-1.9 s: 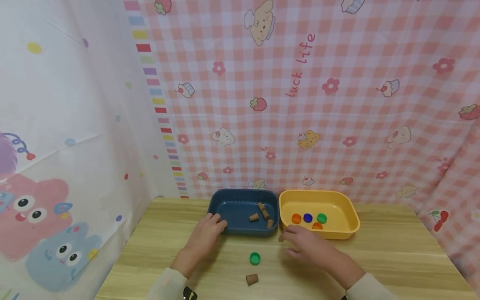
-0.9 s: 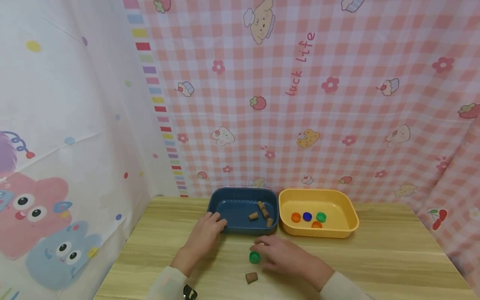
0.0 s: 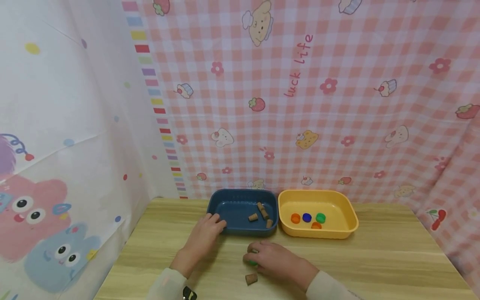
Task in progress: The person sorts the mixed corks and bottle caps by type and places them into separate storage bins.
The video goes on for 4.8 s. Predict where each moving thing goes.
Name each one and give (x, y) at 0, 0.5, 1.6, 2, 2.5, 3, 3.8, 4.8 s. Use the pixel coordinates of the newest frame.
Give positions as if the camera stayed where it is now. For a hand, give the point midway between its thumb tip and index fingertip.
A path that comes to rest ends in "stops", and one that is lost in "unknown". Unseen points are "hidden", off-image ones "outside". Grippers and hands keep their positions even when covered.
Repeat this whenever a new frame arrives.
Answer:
green bottle cap: (254, 260) (254, 261) (254, 262) (254, 262) (254, 262) (260, 264) (271, 258) (293, 231)
right hand: (248, 259) (249, 260) (251, 259) (251, 260) (252, 260) (256, 261) (266, 256) (287, 230)

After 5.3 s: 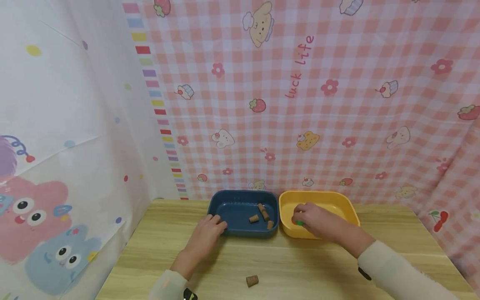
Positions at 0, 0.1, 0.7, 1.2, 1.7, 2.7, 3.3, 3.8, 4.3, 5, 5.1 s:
right hand: (294, 221) (294, 219) (296, 218) (297, 218) (299, 220) (299, 221) (297, 215) (296, 214) (293, 220) (279, 233) (276, 237)

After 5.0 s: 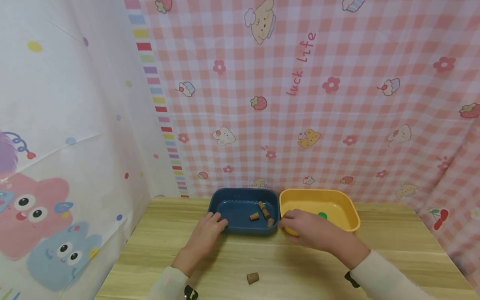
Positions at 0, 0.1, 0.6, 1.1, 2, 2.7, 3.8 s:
right hand: (279, 231) (277, 235) (262, 252) (251, 270) (247, 278) (246, 277) (245, 281)

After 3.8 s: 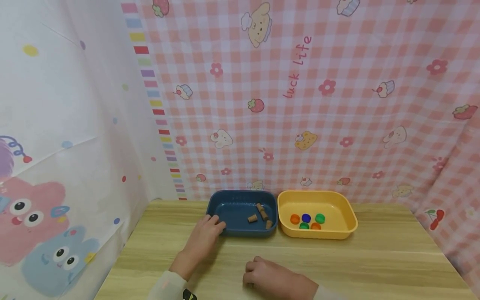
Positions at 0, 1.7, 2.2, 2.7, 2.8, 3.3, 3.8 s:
right hand: (244, 284) (255, 220) (255, 215) unknown

